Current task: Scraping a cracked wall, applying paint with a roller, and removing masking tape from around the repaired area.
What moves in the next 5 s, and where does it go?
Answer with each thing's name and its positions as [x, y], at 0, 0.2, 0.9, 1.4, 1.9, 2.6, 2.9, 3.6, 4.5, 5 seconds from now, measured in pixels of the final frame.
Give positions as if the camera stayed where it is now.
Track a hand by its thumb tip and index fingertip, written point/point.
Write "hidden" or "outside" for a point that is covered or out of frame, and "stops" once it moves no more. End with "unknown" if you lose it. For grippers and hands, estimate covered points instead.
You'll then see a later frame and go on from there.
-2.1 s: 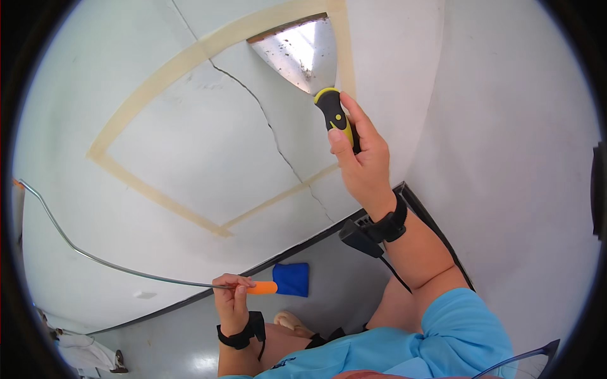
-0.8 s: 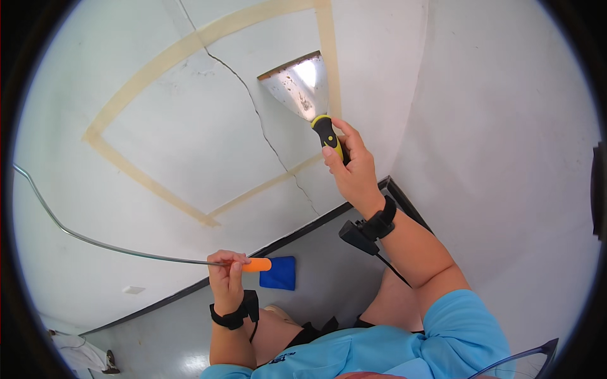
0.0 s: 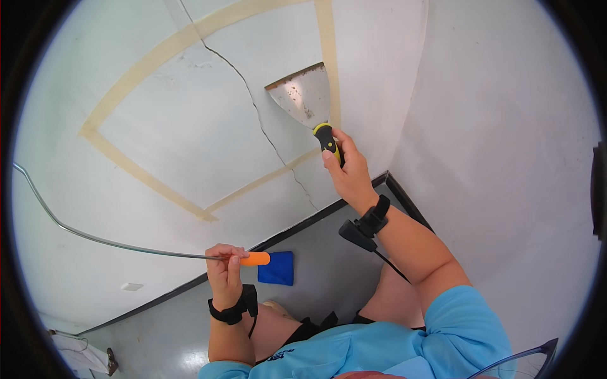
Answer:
metal scraper with black and yellow handle: [314, 117] [313, 118] [314, 120] [314, 121] [315, 118] [316, 121] [317, 126] [321, 146] [281, 81] [261, 103]
striped paint roller with orange handle: [71, 229] [68, 229] [56, 219] [44, 209] [37, 199] [37, 189] [37, 191] [58, 162] [211, 71] [232, 57]
left hand: [235, 255]/[231, 250] [235, 255]/[229, 248] [231, 249]/[227, 242] [225, 246]/[219, 240] [220, 243]/[214, 237] [219, 237]/[213, 230] [217, 234]/[210, 224] [223, 229]/[218, 226] [278, 223]/[270, 219] [266, 229]/[264, 220]
right hand: [326, 153]/[332, 134] [326, 155]/[331, 136] [325, 153]/[329, 139] [323, 151]/[329, 137] [323, 149]/[328, 136] [324, 150]/[329, 139] [325, 153]/[331, 142] [329, 169]/[334, 161] [245, 127]/[241, 114] [226, 144]/[222, 130]

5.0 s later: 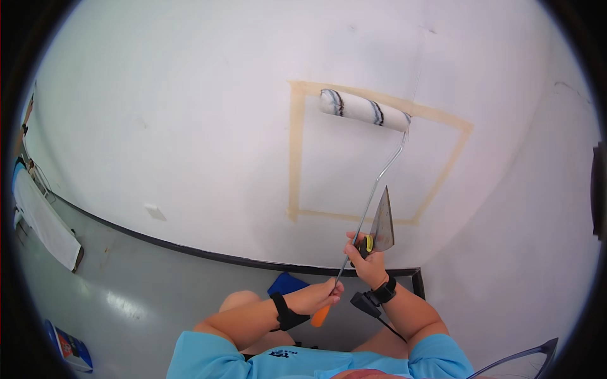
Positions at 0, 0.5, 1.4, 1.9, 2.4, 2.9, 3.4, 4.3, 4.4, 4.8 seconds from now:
metal scraper with black and yellow handle: [377, 236] [373, 238] [373, 243] [368, 245] [361, 246] [354, 248] [351, 251] [340, 257] [338, 258] [350, 245]
striped paint roller with orange handle: [374, 190] [372, 192] [372, 193] [369, 198] [365, 201] [362, 207] [361, 211] [353, 221] stops
left hand: [338, 299]/[339, 293] [336, 298]/[338, 285] [339, 298]/[341, 285] [339, 300]/[342, 288] [339, 301]/[339, 290] [337, 298]/[336, 293] [336, 292]/[339, 291] [337, 286]/[337, 290] [337, 287]/[336, 292] [338, 295]/[336, 301]
right hand: [348, 248]/[348, 236] [346, 248]/[348, 239] [349, 253]/[350, 241] [347, 256]/[348, 244] [346, 257]/[346, 247] [344, 260]/[345, 252] [342, 264]/[345, 255] [338, 272]/[340, 263] [338, 271]/[340, 264] [342, 259]/[346, 257]

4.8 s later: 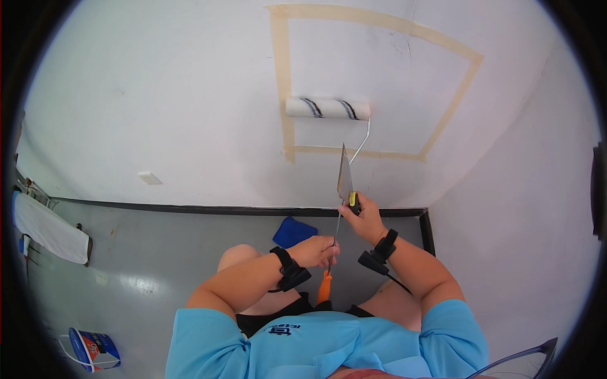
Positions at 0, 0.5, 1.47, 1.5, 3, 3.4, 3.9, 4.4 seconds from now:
metal scraper with black and yellow handle: [348, 191] [341, 194] [338, 198] [338, 198] [359, 186] [398, 162] [416, 160] [405, 155]
striped paint roller with orange handle: [353, 161] [349, 166] [348, 177] [347, 178] [366, 162] [395, 137] [404, 131] [399, 126]
left hand: [337, 248]/[335, 255] [334, 250]/[333, 255] [334, 245]/[334, 251] [334, 246]/[333, 252] [347, 237]/[346, 241] [359, 224]/[357, 226] [364, 221]/[362, 223] [362, 219]/[360, 221]
right hand: [340, 208]/[345, 205] [337, 209]/[344, 206] [338, 212]/[345, 207] [337, 213]/[344, 208] [354, 202]/[359, 198] [376, 181]/[379, 169] [383, 175]/[388, 161] [380, 173]/[384, 159]

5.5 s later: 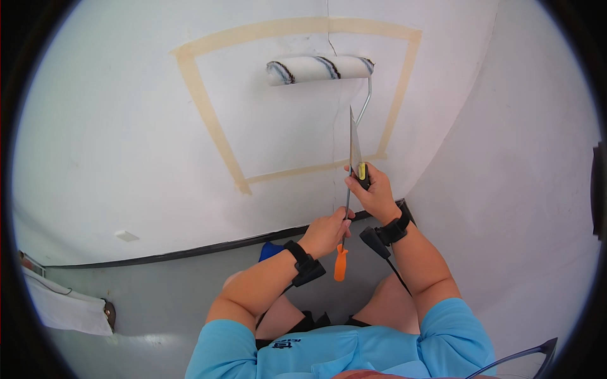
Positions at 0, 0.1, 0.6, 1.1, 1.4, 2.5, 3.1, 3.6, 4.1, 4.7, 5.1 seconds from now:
metal scraper with black and yellow handle: [358, 160] [357, 160] [356, 163] [353, 169] [352, 173] [350, 187] [346, 196] [355, 185] [388, 144] [394, 140] [393, 134]
striped paint roller with orange handle: [357, 126] [357, 126] [356, 131] [354, 142] [354, 148] [352, 166] [350, 180] [359, 166] [381, 119] [381, 113] [382, 109]
left hand: [347, 221]/[348, 218] [347, 221]/[348, 220] [347, 222]/[348, 221] [347, 226]/[348, 225] [347, 230]/[348, 229] [350, 240]/[351, 241] [348, 249]/[349, 251] [351, 238]/[349, 241] [361, 210]/[361, 212] [363, 203]/[365, 203] [370, 202]/[370, 204]
right hand: [348, 180]/[350, 172] [348, 182]/[349, 173] [348, 184]/[354, 182] [347, 189]/[350, 184] [347, 191]/[350, 187] [348, 201]/[352, 198] [346, 210]/[353, 208] [351, 200]/[357, 199] [369, 161]/[370, 152] [372, 155]/[375, 146] [376, 153]/[380, 147]

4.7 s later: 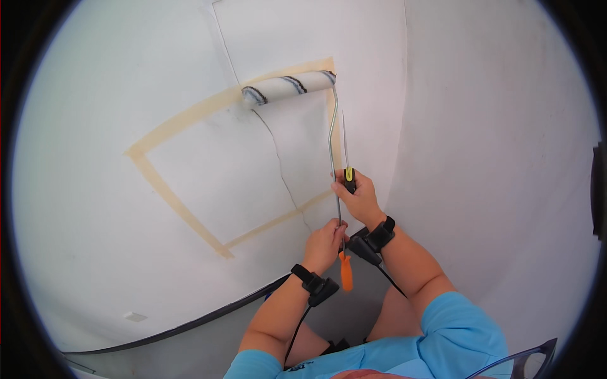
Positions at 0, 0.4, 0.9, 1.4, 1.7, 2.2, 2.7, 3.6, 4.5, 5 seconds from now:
metal scraper with black and yellow handle: [348, 167] [346, 163] [339, 174] [338, 179] [337, 183] [338, 186] [339, 190] [339, 200] [381, 179] [388, 221]
striped paint roller with orange handle: [331, 149] [332, 151] [330, 164] [332, 155] [333, 158] [337, 169] [341, 175] [344, 199] [391, 205] [390, 258]
left hand: [342, 228]/[344, 228] [347, 225]/[348, 227] [348, 230]/[350, 232] [351, 234]/[354, 236] [353, 236]/[355, 238] [355, 239]/[356, 241] [354, 241]/[356, 245] [361, 252]/[362, 256] [355, 242]/[358, 245] [363, 267]/[376, 260]
right hand: [335, 185]/[335, 177] [337, 183]/[339, 177] [335, 192]/[339, 189] [335, 196]/[341, 193] [336, 197]/[343, 195] [338, 201]/[345, 198] [339, 204]/[347, 202] [344, 214]/[348, 210] [362, 197]/[364, 196] [378, 228]/[379, 231]

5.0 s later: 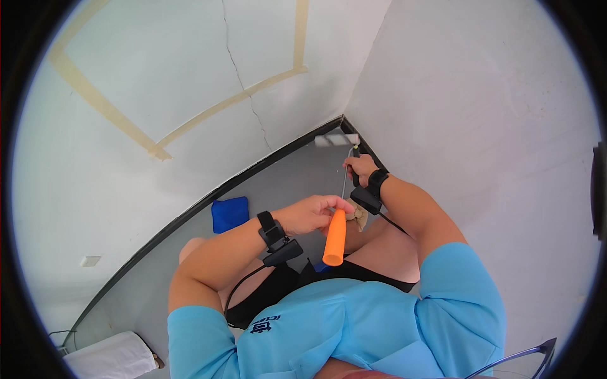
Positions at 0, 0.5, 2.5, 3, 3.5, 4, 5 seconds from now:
metal scraper with black and yellow handle: [356, 152] [352, 118] [405, 195] [402, 185] [402, 185] [402, 185] hidden
striped paint roller with orange handle: [345, 180] [313, 167] [409, 161] stops
left hand: [340, 220]/[352, 210] [327, 156]/[328, 153] [219, 158]/[220, 150] [203, 155]/[203, 146] [84, 321]/[63, 302] unknown
right hand: [345, 159]/[346, 163] [339, 144]/[336, 138] [414, 195]/[414, 193] [403, 209]/[401, 206] [463, 175]/[466, 178] unknown

